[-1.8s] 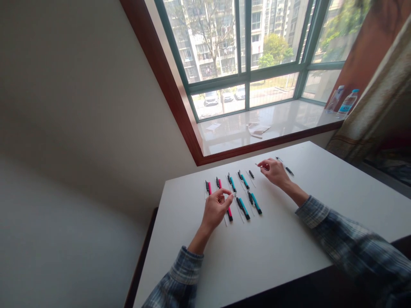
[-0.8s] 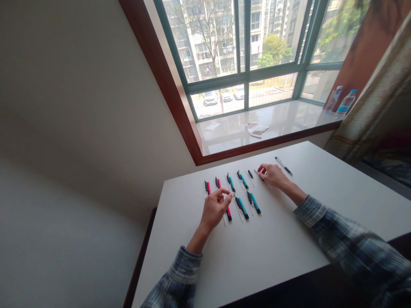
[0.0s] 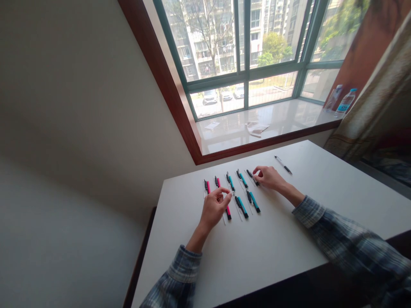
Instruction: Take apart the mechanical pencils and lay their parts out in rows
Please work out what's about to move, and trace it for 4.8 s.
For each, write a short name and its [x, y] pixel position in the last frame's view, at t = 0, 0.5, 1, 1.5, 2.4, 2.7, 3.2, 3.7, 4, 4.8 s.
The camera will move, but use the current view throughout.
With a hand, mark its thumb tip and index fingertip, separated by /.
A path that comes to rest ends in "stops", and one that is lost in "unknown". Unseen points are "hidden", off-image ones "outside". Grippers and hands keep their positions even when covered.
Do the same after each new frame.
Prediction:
right hand: [254, 176]/[254, 176] [254, 173]/[252, 173] [248, 176]/[244, 173] [248, 177]/[245, 172] [250, 177]/[248, 178] [252, 176]/[249, 175] [258, 189]/[248, 171] [259, 187]/[249, 171] [259, 185]/[250, 172] [240, 197]/[236, 193]

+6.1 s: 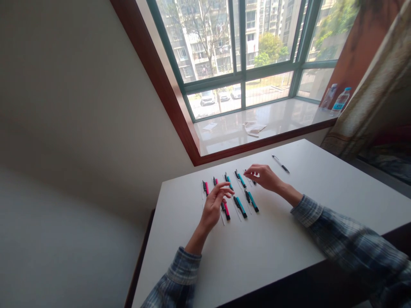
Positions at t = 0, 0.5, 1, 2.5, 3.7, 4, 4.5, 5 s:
black and clear mechanical pencil: [281, 164] [281, 164] [281, 164] [281, 164] [273, 166] [267, 192] [253, 213] [251, 218]
small silver pencil tip: [244, 174] [227, 193] [244, 165] [247, 167] hidden hidden hidden hidden
left hand: [224, 190]/[229, 185] [227, 189]/[227, 176] [221, 191]/[218, 178] [218, 194]/[220, 186] [220, 196]/[223, 188] [229, 201]/[232, 193] [232, 202]/[234, 205] [233, 206]/[237, 202]
right hand: [245, 175]/[244, 177] [228, 196]/[229, 195] [246, 168]/[243, 166] [248, 166]/[247, 166] [270, 159]/[267, 157] [266, 184]/[263, 177] [264, 214]/[263, 212] [257, 219]/[256, 227]

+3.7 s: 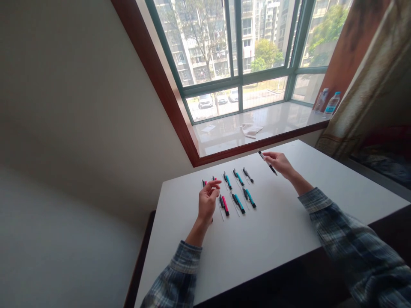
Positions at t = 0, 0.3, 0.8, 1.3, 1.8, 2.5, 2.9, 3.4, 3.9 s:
black and clear mechanical pencil: [268, 163] [261, 186] [249, 204] [246, 208] [243, 214] [242, 217] [241, 216] [246, 213] [247, 209]
left hand: [219, 191]/[222, 184] [227, 194]/[230, 187] [230, 195]/[232, 197] [231, 198]/[235, 195] [230, 199]/[235, 200] [231, 202]/[233, 202] [231, 203]/[233, 204] [230, 200]/[232, 201] [226, 198]/[224, 202]
right hand: [265, 157]/[262, 156] [260, 178]/[258, 172] [258, 205]/[258, 204] [252, 209]/[252, 217] [245, 219]/[241, 219] [243, 222]/[245, 222] [244, 219]/[240, 222] [249, 215]/[243, 214] [250, 210]/[243, 214]

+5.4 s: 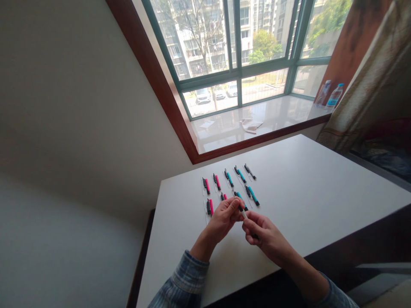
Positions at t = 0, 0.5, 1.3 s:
left hand: [239, 199]/[243, 209] [238, 201]/[245, 204] [243, 208]/[242, 207]
right hand: [244, 220]/[244, 224] [244, 220]/[246, 222] [250, 212]/[247, 220]

